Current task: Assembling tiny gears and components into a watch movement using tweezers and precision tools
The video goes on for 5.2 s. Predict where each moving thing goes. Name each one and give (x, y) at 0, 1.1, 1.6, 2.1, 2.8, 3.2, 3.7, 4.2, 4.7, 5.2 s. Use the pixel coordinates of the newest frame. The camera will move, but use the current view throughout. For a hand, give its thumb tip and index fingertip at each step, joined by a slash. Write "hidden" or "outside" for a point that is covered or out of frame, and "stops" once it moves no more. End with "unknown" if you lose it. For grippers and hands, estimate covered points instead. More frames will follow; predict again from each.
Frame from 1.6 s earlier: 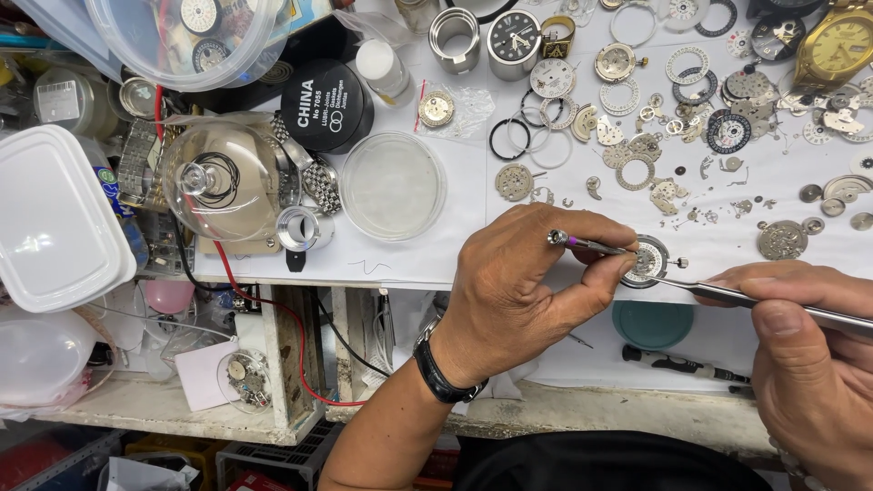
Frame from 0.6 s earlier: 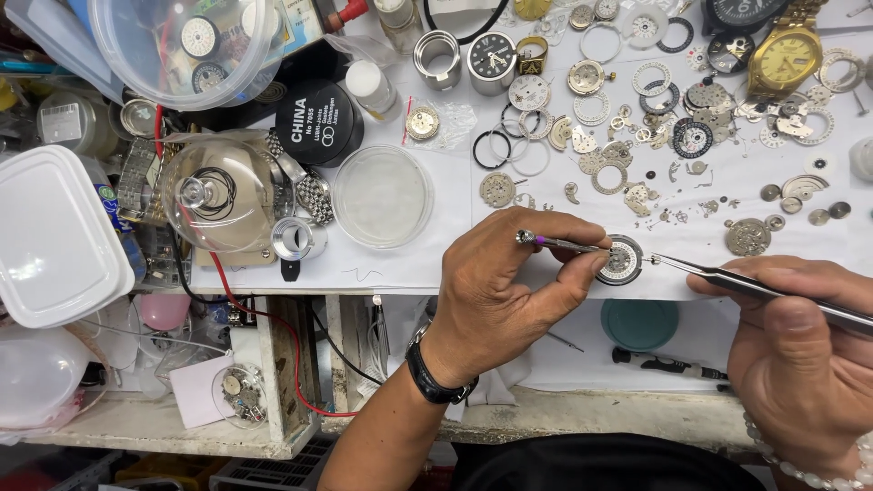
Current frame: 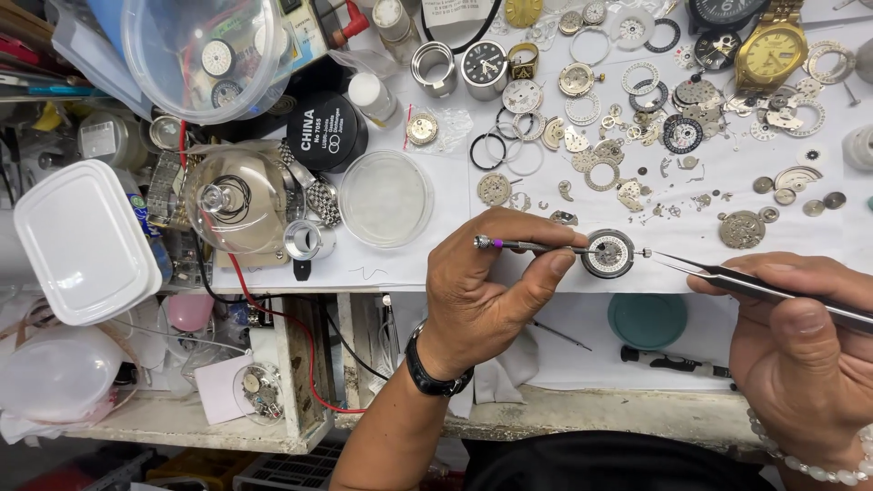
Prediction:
steel tweezers: (767, 289) (787, 345) hidden hidden (836, 360) (813, 350) (745, 335) (736, 335) (773, 344) (752, 313)
left hand: (568, 252)/(569, 241) (787, 467)/(751, 362) (650, 305)/(582, 172) (637, 287)/(586, 164) (642, 283)/(594, 176) (649, 297)/(587, 168) (639, 285)/(586, 175) (638, 281)/(588, 174) (637, 284)/(591, 169) (622, 356)/(472, 159)
right hand: (799, 304)/(777, 272) (829, 382)/(812, 364) unknown

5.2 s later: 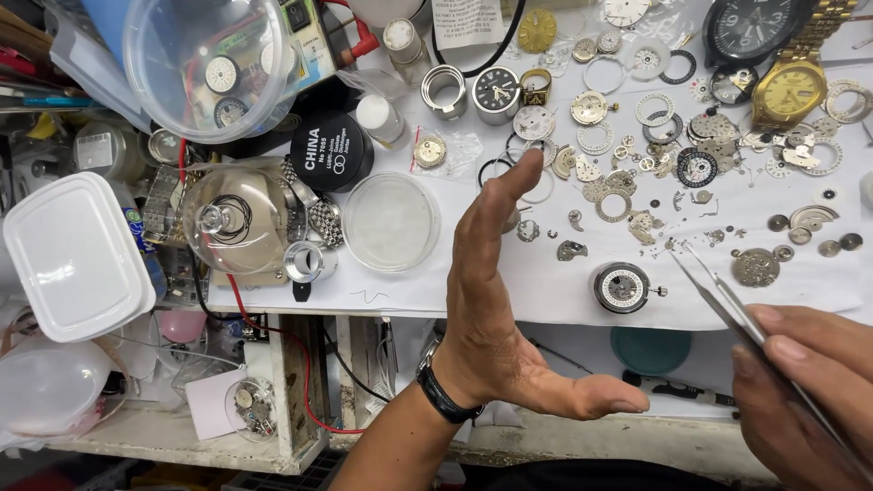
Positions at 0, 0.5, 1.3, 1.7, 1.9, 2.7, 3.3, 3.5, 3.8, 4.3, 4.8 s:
steel tweezers: (769, 352) (753, 372) (793, 380) (759, 337) (754, 328) (573, 352) (822, 388) (823, 388) (825, 392) (806, 377) (788, 366)
watch movement in round holder: (622, 288) (622, 288) (622, 288) (622, 288) (622, 288) (622, 288) (622, 288) (622, 288) (629, 286) (626, 288) (587, 264)
left hand: (642, 401)/(493, 195) (653, 402)/(509, 193) (652, 405)/(518, 198) (626, 431)/(482, 200) (592, 448)/(454, 205) (500, 454)/(401, 207) (669, 336)/(592, 201) (666, 322)/(601, 195) (659, 308)/(619, 198) (653, 308)/(608, 200) (618, 285)/(503, 173)
right hand: (745, 353)/(780, 346) (723, 372)/(726, 336) (755, 353)/(776, 337) (755, 360)/(778, 335) (763, 376)/(772, 333) (571, 348)/(558, 334) (784, 368)/(819, 363) (777, 363)/(808, 359) (779, 361)/(810, 355) (775, 362)/(811, 354) (757, 356)/(781, 338)

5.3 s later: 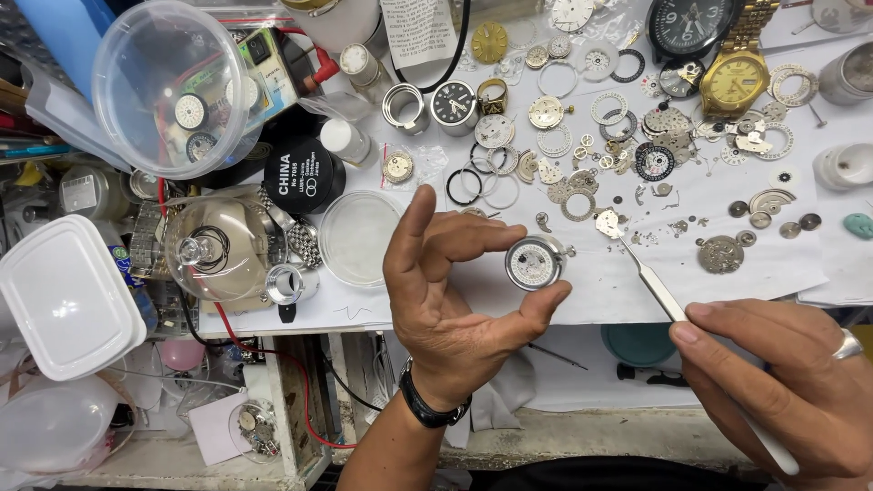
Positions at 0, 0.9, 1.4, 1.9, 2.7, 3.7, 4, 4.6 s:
steel tweezers: (707, 352) (738, 351) (671, 356) (583, 368) (565, 349) (639, 384) (652, 389) (690, 347)
watch movement in round holder: (533, 263) (567, 285) stops
small thin metal watch plate: (610, 224) hidden hidden (509, 245) (501, 230) (567, 267) (572, 269) (620, 224)
left hand: (563, 283)/(423, 194) (625, 354)/(560, 250) unknown
right hand: (689, 360)/(684, 326) (730, 363)/(748, 348) (685, 363)/(717, 409) (577, 355)/(565, 348) (565, 344)/(545, 345) (625, 376)/(621, 369) (637, 384)/(636, 375) (683, 359)/(676, 338)

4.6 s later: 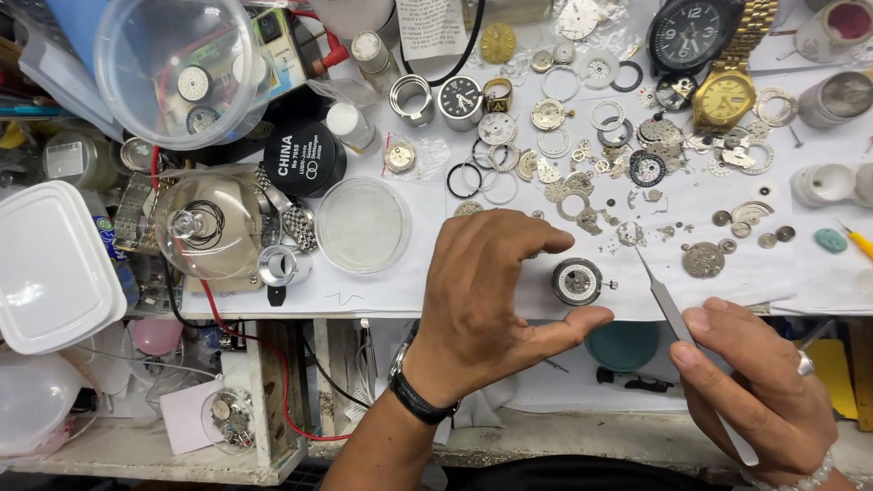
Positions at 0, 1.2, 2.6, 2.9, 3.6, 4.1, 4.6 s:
steel tweezers: (693, 355) (703, 348) (742, 358) (735, 364) (704, 350) stops
watch movement in round holder: (577, 282) (603, 266) (587, 272) (587, 272) (587, 272) (591, 266) (594, 267)
small thin metal watch plate: (629, 235) (634, 233) (657, 231) (653, 235) (645, 234) (640, 237) (639, 238)
left hand: (609, 304)/(556, 242) (611, 283)/(591, 235) (508, 378)/(461, 208) (595, 320)/(531, 226) (605, 292)/(556, 234) (612, 288)/(564, 231) (614, 289)/(568, 233)
right hand: (684, 366)/(682, 344) (693, 343)/(692, 336) (733, 343)/(725, 352) (821, 452)/(723, 358) (689, 356)/(696, 343) (684, 371)/(697, 344) (692, 358)/(699, 345)

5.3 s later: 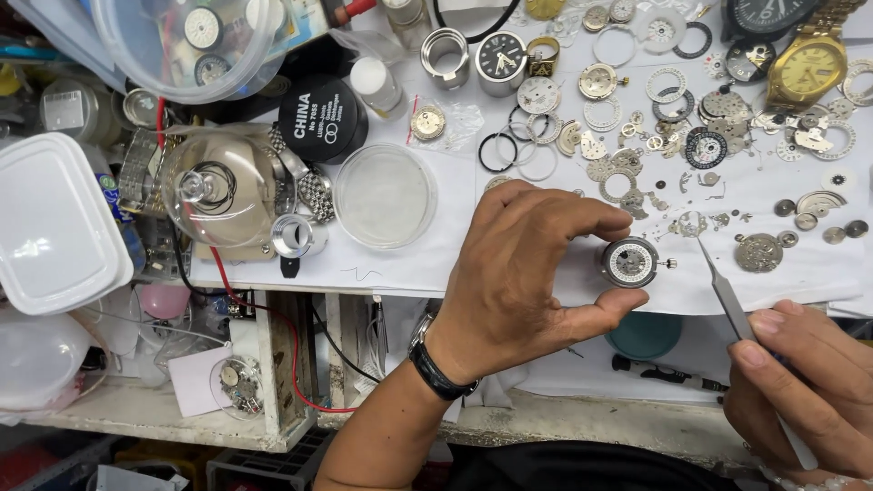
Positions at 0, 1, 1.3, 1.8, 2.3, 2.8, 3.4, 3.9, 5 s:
steel tweezers: (754, 352) (774, 371) (778, 383) (740, 384) (739, 383) (777, 392) (768, 382) (769, 380) (783, 392)
small thin metal watch plate: (692, 224) (698, 234) (689, 245) (636, 260) (636, 259) (681, 262) stops
left hand: (646, 283)/(612, 223) (639, 285)/(611, 227) (629, 283)/(614, 227) (631, 289)/(606, 224) (625, 284)/(608, 225) (622, 275)/(613, 216) (631, 270)/(620, 215) (628, 271)/(617, 216) (620, 273)/(608, 222)
right hand: (754, 357)/(746, 346) (754, 365)/(764, 362) (762, 438)/(762, 369) (732, 426)/(722, 376) (736, 417)/(722, 377) (769, 401)/(760, 379) (747, 370)/(753, 365) (746, 371)/(751, 361) (765, 367)/(759, 360)

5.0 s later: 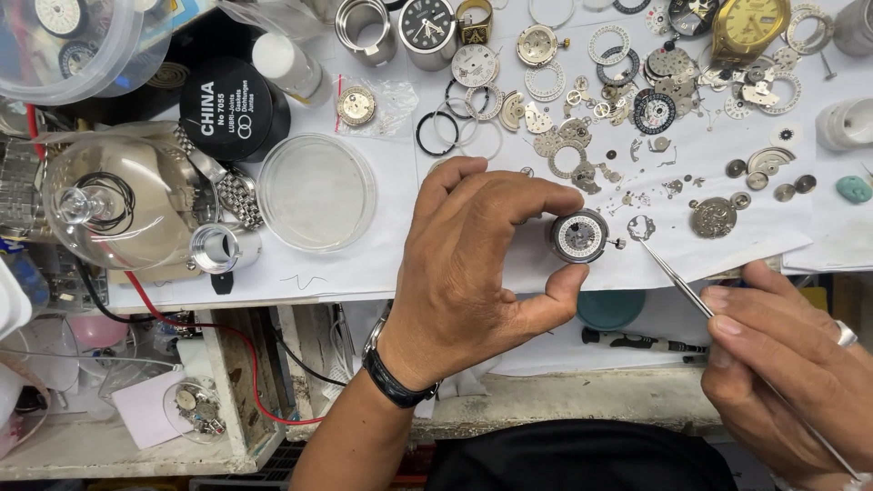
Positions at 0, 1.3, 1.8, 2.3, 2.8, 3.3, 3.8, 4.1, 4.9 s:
steel tweezers: (747, 357) (736, 360) (821, 295) (788, 293) (784, 292) (783, 291) (714, 354) (716, 355) (721, 317)
small thin metal watch plate: (641, 228) (657, 235) (696, 222) (649, 236) (648, 235) (648, 234) (648, 229) (635, 238) (597, 232)
left hand: (577, 255)/(558, 202) (585, 260)/(568, 205) (597, 265)/(564, 202) (606, 259)/(571, 193) (604, 258)/(569, 195) (605, 260)/(567, 194) (627, 300)/(598, 200) (619, 306)/(584, 180) (577, 271)/(553, 163)
right hand: (728, 333)/(722, 327) (709, 388)/(726, 355) (831, 316)/(829, 286) (796, 293)/(792, 283) (793, 293)/(790, 282) (791, 292)/(788, 281) (707, 384)/(715, 365) (715, 385)/(718, 369) (716, 334)/(719, 333)

